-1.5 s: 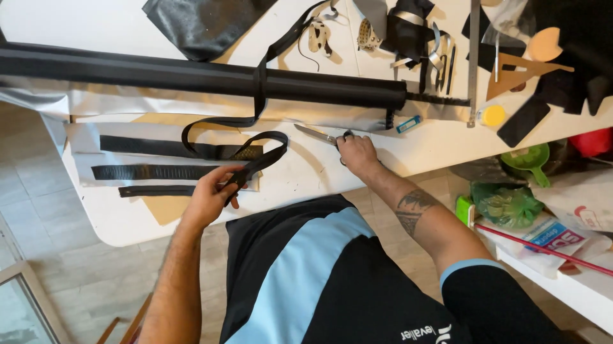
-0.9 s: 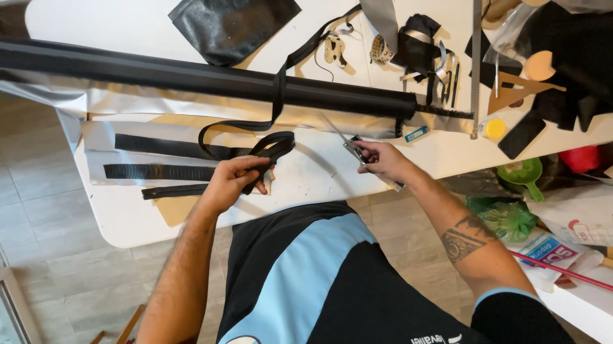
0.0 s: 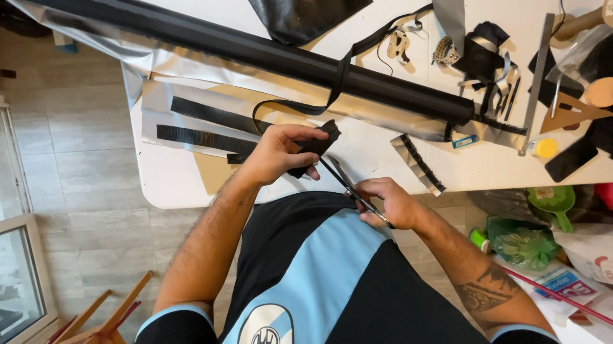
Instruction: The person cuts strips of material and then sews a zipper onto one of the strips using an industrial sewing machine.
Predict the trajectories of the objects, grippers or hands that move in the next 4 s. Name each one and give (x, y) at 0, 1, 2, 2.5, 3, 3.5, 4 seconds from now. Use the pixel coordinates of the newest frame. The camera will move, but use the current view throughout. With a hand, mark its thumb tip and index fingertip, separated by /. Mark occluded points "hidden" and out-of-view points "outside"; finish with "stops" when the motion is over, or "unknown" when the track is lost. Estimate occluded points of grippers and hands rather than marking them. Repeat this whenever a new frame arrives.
metal scissors: (351, 189) (344, 178) (345, 187) (339, 178) (337, 188) (335, 192) (334, 192)
left hand: (316, 159)/(325, 136) (330, 171)/(337, 147) (332, 172)/(339, 157) (338, 171)/(339, 161) (334, 184)/(334, 177) (319, 175)/(325, 166) (329, 188)/(334, 180)
right hand: (356, 216)/(350, 199) (348, 204)/(356, 196) (350, 213)/(351, 200) (340, 210)/(344, 202) (339, 213)/(345, 211) stops

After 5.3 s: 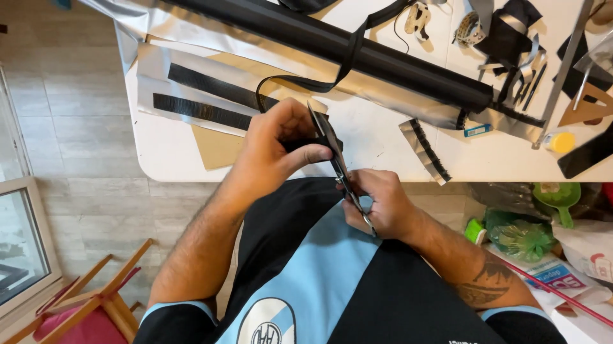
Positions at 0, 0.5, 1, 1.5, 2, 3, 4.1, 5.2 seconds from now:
metal scissors: (340, 169) (337, 169) (337, 171) (335, 172) (339, 181) (383, 141) hidden (392, 141)
long black zipper tape: (345, 69) (344, 69) (346, 70) (344, 72) (344, 70) (343, 73) (369, 44) (516, 30)
short black zipper length: hidden hidden hidden hidden hidden (149, 176) (215, 172) (507, 188)
left hand: (335, 153)/(321, 129) (316, 137)/(311, 157) (322, 152)/(320, 167) (318, 158)/(313, 176) (317, 156)/(313, 171) (58, 242)/(26, 285) (171, 181)/(178, 181) (474, 205)/(463, 146)
right hand: (340, 200)/(348, 197) (330, 199)/(341, 197) (327, 200)/(341, 194) (336, 195)/(340, 195) (345, 206)/(347, 201) (377, 163)/(394, 144) (360, 72)/(366, 67) (494, 211)/(496, 200)

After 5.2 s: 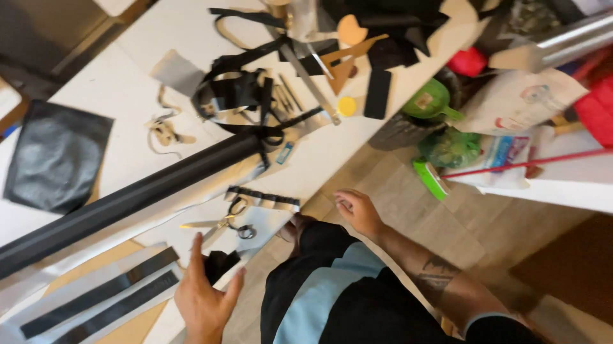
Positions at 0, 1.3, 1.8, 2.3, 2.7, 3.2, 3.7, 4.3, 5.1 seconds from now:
short black zipper length: (218, 265) (363, 140) (370, 214) (257, 304) (183, 340) (185, 208) (108, 271) stops
roll of black and silver fabric: (125, 203) (125, 203) (125, 203) (125, 203) (125, 203) (125, 203) (125, 203) (6, 236) outside
left hand: (232, 282)/(198, 238) (444, 128)/(439, 135) (421, 263)/(357, 235) outside outside outside outside outside outside
right hand: (337, 204)/(332, 194) (429, 115)/(419, 119) (369, 214)/(364, 213) (211, 336)/(218, 341) (77, 323)/(78, 323) (177, 177)/(182, 174) outside/(65, 343) outside outside

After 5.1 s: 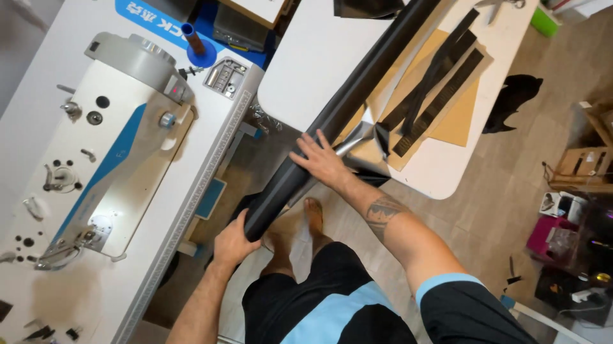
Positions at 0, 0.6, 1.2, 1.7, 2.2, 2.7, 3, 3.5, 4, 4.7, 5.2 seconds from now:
roll of black and silver fabric: (354, 91) (359, 94) (384, 106) (412, 121) (403, 146) (394, 89) (387, 74) (419, 22) (398, 47) (378, 80) (383, 73)
left hand: (261, 242)/(247, 209) (298, 229)/(279, 201) (341, 234)/(320, 207) (386, 232)/(363, 205) (384, 243)/(362, 203) (346, 228)/(330, 194) (335, 223)/(323, 183) (379, 170)/(388, 135) (371, 168)/(380, 135) (366, 207)/(356, 186) (342, 193)/(327, 167)
right hand: (304, 160)/(291, 155) (381, 151)/(363, 167) (417, 153)/(395, 168) (432, 168)/(417, 176) (399, 221)/(403, 224) (399, 284)/(398, 287) (422, 276)/(421, 280) (424, 263)/(423, 264) (421, 269)/(416, 263) (503, 167)/(498, 179) (503, 160)/(503, 179)

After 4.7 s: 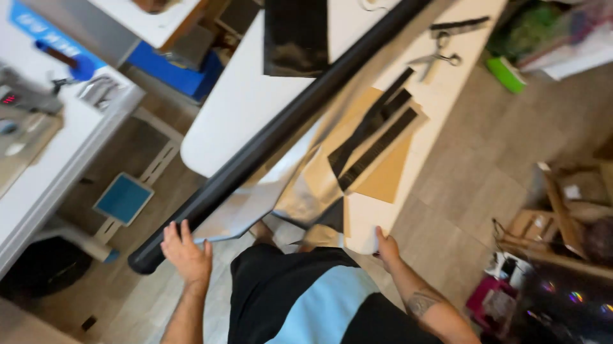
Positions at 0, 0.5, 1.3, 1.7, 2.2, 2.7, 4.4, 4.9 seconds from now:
roll of black and silver fabric: (292, 119) (299, 110) (293, 90) outside stops
left hand: (207, 243)/(186, 221) (193, 224)/(178, 196) (189, 206)/(176, 172) (393, 192)/(399, 170) (472, 124)/(469, 119) outside unknown
right hand: (378, 227)/(382, 239) (370, 220)/(378, 239) (353, 229)/(358, 231) (459, 221)/(457, 218) (534, 102)/(531, 93) outside outside outside

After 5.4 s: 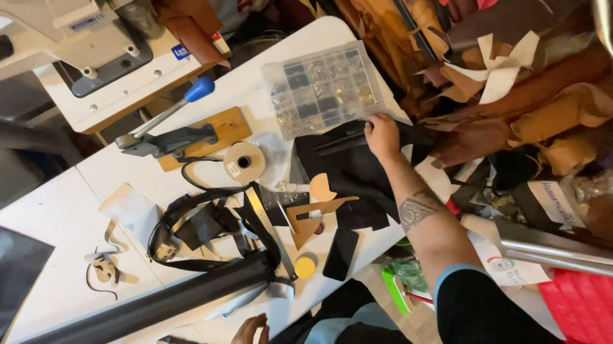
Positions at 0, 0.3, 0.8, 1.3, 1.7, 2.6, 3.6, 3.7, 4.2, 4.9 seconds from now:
clear plastic compartment box: (322, 93) (322, 93) (323, 91) (327, 94) (345, 94) (342, 78) (358, 93) (349, 90) (341, 102) hidden
large black leather offcut: (354, 167) (358, 178) (368, 176) stops
left hand: (267, 325)/(266, 315) (315, 249)/(316, 239) (328, 146)/(309, 143) (306, 136)/(306, 142) (304, 84)/(301, 97) (296, 11)/(298, 35) (317, 80)/(319, 102) (317, 116)/(324, 132) (323, 274)/(321, 275) outside
right hand: (371, 123)/(366, 122) (370, 147)/(366, 144) (370, 112)/(368, 114) (374, 108)/(373, 114) (393, 96)/(392, 90) (357, 89)/(355, 83) (384, 156)/(383, 157) (381, 188)/(381, 186) (366, 229)/(361, 228) (256, 338)/(253, 332)

